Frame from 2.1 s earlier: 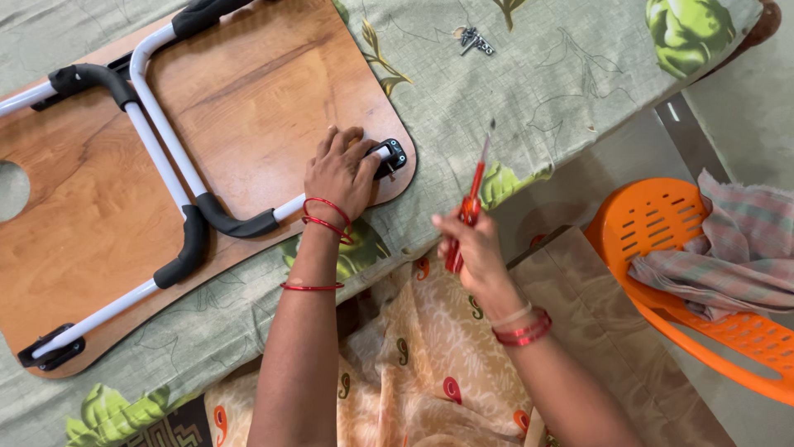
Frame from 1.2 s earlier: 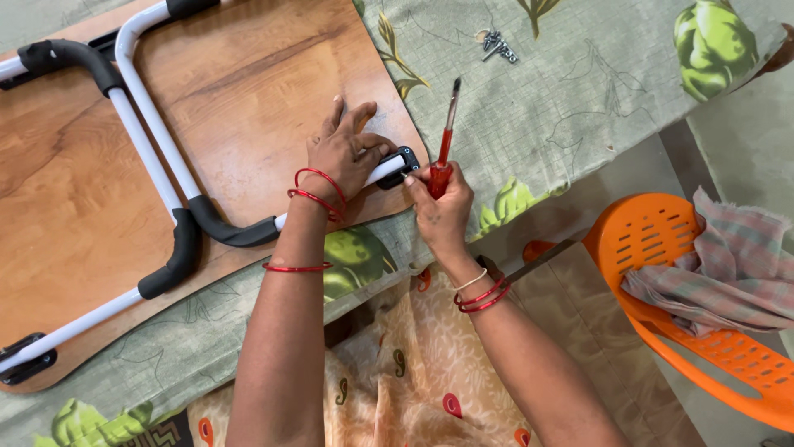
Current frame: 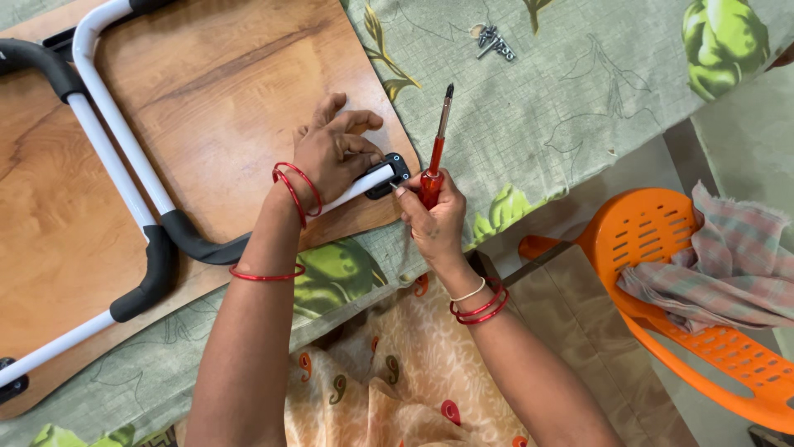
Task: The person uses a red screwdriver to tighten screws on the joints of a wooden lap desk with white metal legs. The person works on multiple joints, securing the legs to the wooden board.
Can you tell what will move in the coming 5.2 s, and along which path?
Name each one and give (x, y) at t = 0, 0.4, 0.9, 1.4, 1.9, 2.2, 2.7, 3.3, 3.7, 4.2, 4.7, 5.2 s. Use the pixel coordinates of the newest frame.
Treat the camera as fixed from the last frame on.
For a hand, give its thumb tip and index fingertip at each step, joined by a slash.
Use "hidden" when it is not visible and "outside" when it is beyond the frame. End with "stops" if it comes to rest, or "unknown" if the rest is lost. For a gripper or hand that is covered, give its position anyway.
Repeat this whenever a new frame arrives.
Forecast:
red screwdriver: (435, 155) (442, 157) (504, 166) (567, 82) (557, 96) (455, 112) (294, 206) (246, 252) (278, 259) (263, 267) (274, 295) (349, 214)
long silver screw: (395, 186) (398, 187) (463, 128) (528, 69) (533, 61) stops
wooden lap desk with white legs: (130, 168) (130, 168) (130, 168) (130, 168) (130, 168) (130, 168) (149, 142) (182, 180) (150, 184) stops
left hand: (376, 164)/(382, 160) (371, 152)/(373, 154) (399, 112)/(403, 114) (467, 77)/(475, 79) (470, 105)/(462, 84) (433, 137)/(423, 102) (210, 272)/(156, 239) (264, 290)/(220, 264) (246, 236)/(262, 229) (233, 235)/(253, 233) (233, 244)/(217, 234) (279, 188)/(331, 179)
right hand: (400, 188)/(409, 188) (406, 189)/(415, 187) (462, 183)/(474, 178) (525, 99)/(537, 98) (520, 116)/(532, 107) (434, 142)/(434, 130) (305, 224)/(310, 201) (273, 274)/(281, 247) (338, 250)/(327, 209) (402, 167)/(399, 158) (399, 168)/(404, 157) (421, 216)/(412, 213)

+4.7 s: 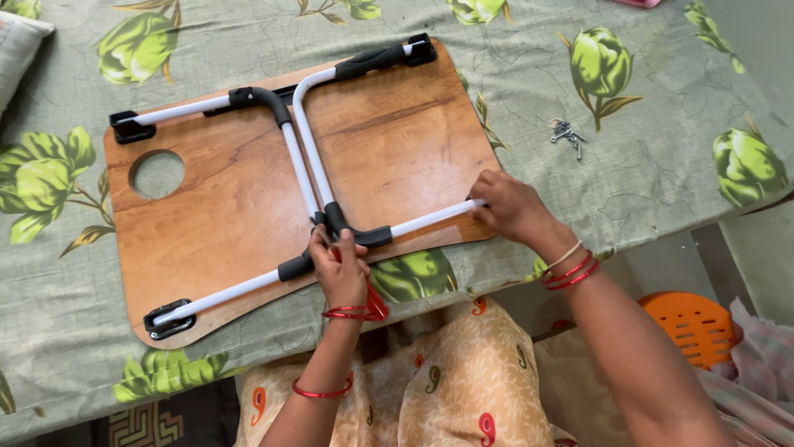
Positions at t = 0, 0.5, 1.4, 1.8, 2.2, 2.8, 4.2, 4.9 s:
red screwdriver: (357, 281) (430, 228) (588, 189) (596, 189) (571, 190) (565, 187) (550, 198) (528, 177)
left hand: (344, 230)/(331, 227) (390, 194)/(424, 200) (478, 219)/(486, 178) (475, 240)/(480, 195) (469, 241)/(475, 198) (467, 244)/(473, 202) (547, 204)/(547, 176) (526, 197)/(527, 179)
right hand: (472, 206)/(477, 198) (484, 241)/(476, 241) (601, 181)/(623, 161) (608, 180)/(629, 157) (573, 182)/(591, 157) (564, 178)/(581, 151) (588, 118)/(567, 136) (516, 137)/(542, 147)

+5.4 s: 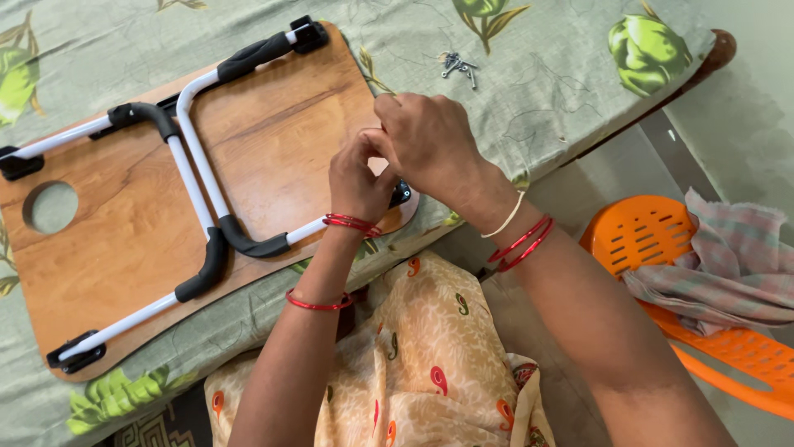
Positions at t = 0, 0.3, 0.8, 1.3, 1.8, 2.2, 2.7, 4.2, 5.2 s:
red screwdriver: (390, 145) (390, 152) (384, 132) (381, 135) (377, 137) (374, 139) (373, 152) (375, 141) hidden
left hand: (402, 159)/(394, 143) (397, 156)/(401, 135) (396, 155)/(384, 142) (379, 155)/(375, 132) (382, 154)/(375, 131) (383, 145)/(379, 126) (391, 154)/(379, 134) (385, 161)/(380, 144) (386, 156)/(379, 129)
right hand: (366, 132)/(394, 125) (388, 132)/(383, 123) (361, 137)/(396, 127) (366, 137)/(356, 111) (360, 133)/(374, 131) (371, 127)/(355, 103) (376, 139)/(368, 119) (361, 144)/(383, 134) (370, 149)/(364, 117)

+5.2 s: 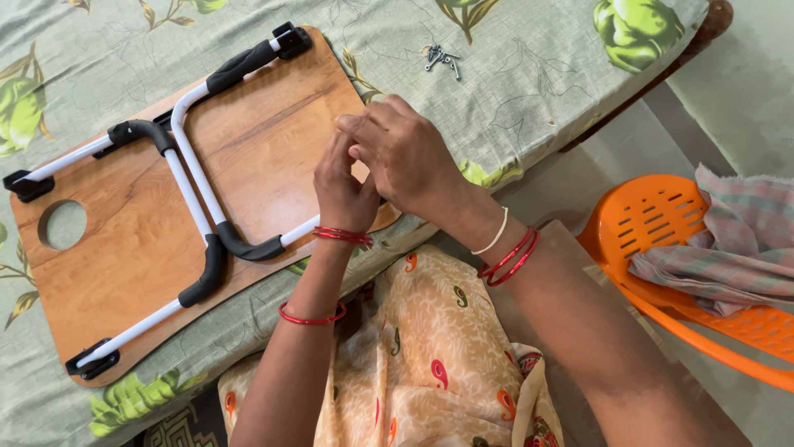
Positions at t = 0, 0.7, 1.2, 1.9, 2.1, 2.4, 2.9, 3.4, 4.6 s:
left hand: (376, 157)/(367, 130) (375, 157)/(368, 146) (376, 157)/(376, 125) (375, 162)/(360, 139) (373, 156)/(363, 119) (372, 153)/(369, 135) (378, 148)/(369, 135) (372, 167)/(369, 143) (365, 148)/(352, 113)
right hand: (354, 151)/(343, 120) (352, 140)/(360, 130) (362, 136)/(355, 119) (360, 142)/(349, 123) (372, 140)/(353, 119) (350, 145)/(348, 128) (358, 139)/(364, 117) (358, 137)/(347, 114) (350, 130)/(357, 113)

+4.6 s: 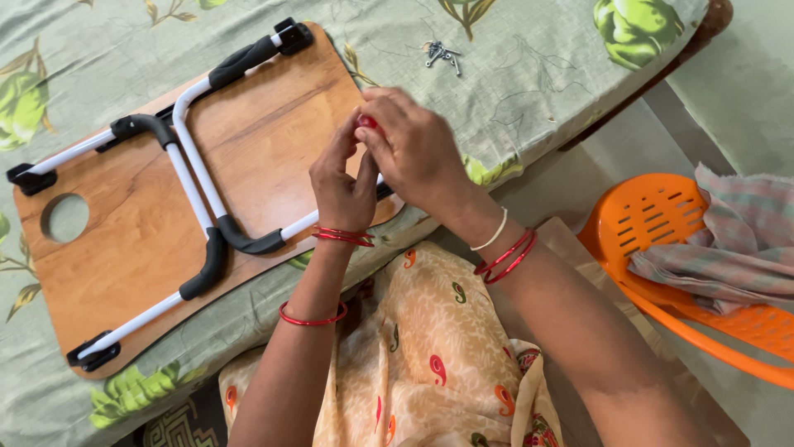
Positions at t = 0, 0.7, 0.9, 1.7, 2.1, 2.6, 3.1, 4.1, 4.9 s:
red screwdriver: (366, 127) hidden hidden (371, 143) (372, 145) (381, 150) (384, 146) (400, 145) hidden
left hand: (372, 146)/(360, 112) (380, 151)/(362, 105) (378, 148)/(368, 113) (374, 156)/(358, 113) (376, 156)/(354, 112) (377, 156)/(344, 117) (392, 147)/(383, 117) (380, 166)/(393, 102) (398, 156)/(389, 102)
right hand: (357, 128)/(364, 111) (373, 146)/(366, 140) (372, 147)/(363, 136) (367, 138)/(373, 140) (363, 131)/(369, 132) (377, 134)/(373, 130) (392, 134)/(378, 124) (430, 147)/(392, 92) (412, 160)/(386, 98)

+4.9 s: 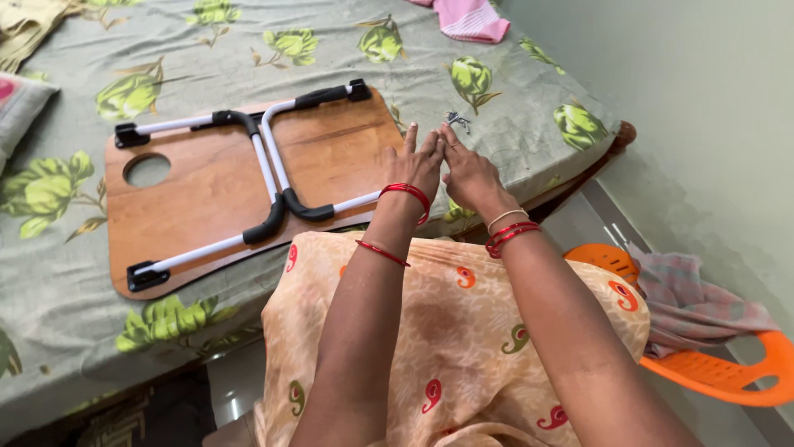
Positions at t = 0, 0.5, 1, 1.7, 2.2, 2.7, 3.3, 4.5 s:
left hand: (438, 173)/(439, 136) (437, 173)/(434, 131) (427, 151)/(446, 113) (412, 194)/(411, 179) (413, 201)/(414, 195) (426, 170)/(426, 154) (440, 158)/(434, 139) (438, 165)/(432, 152)
right hand: (447, 178)/(439, 131) (442, 176)/(434, 129) (446, 142)/(443, 115) (448, 145)/(452, 136) (428, 123)/(443, 122) (432, 127)/(428, 118) (441, 128)/(439, 120) (429, 134)/(447, 136)

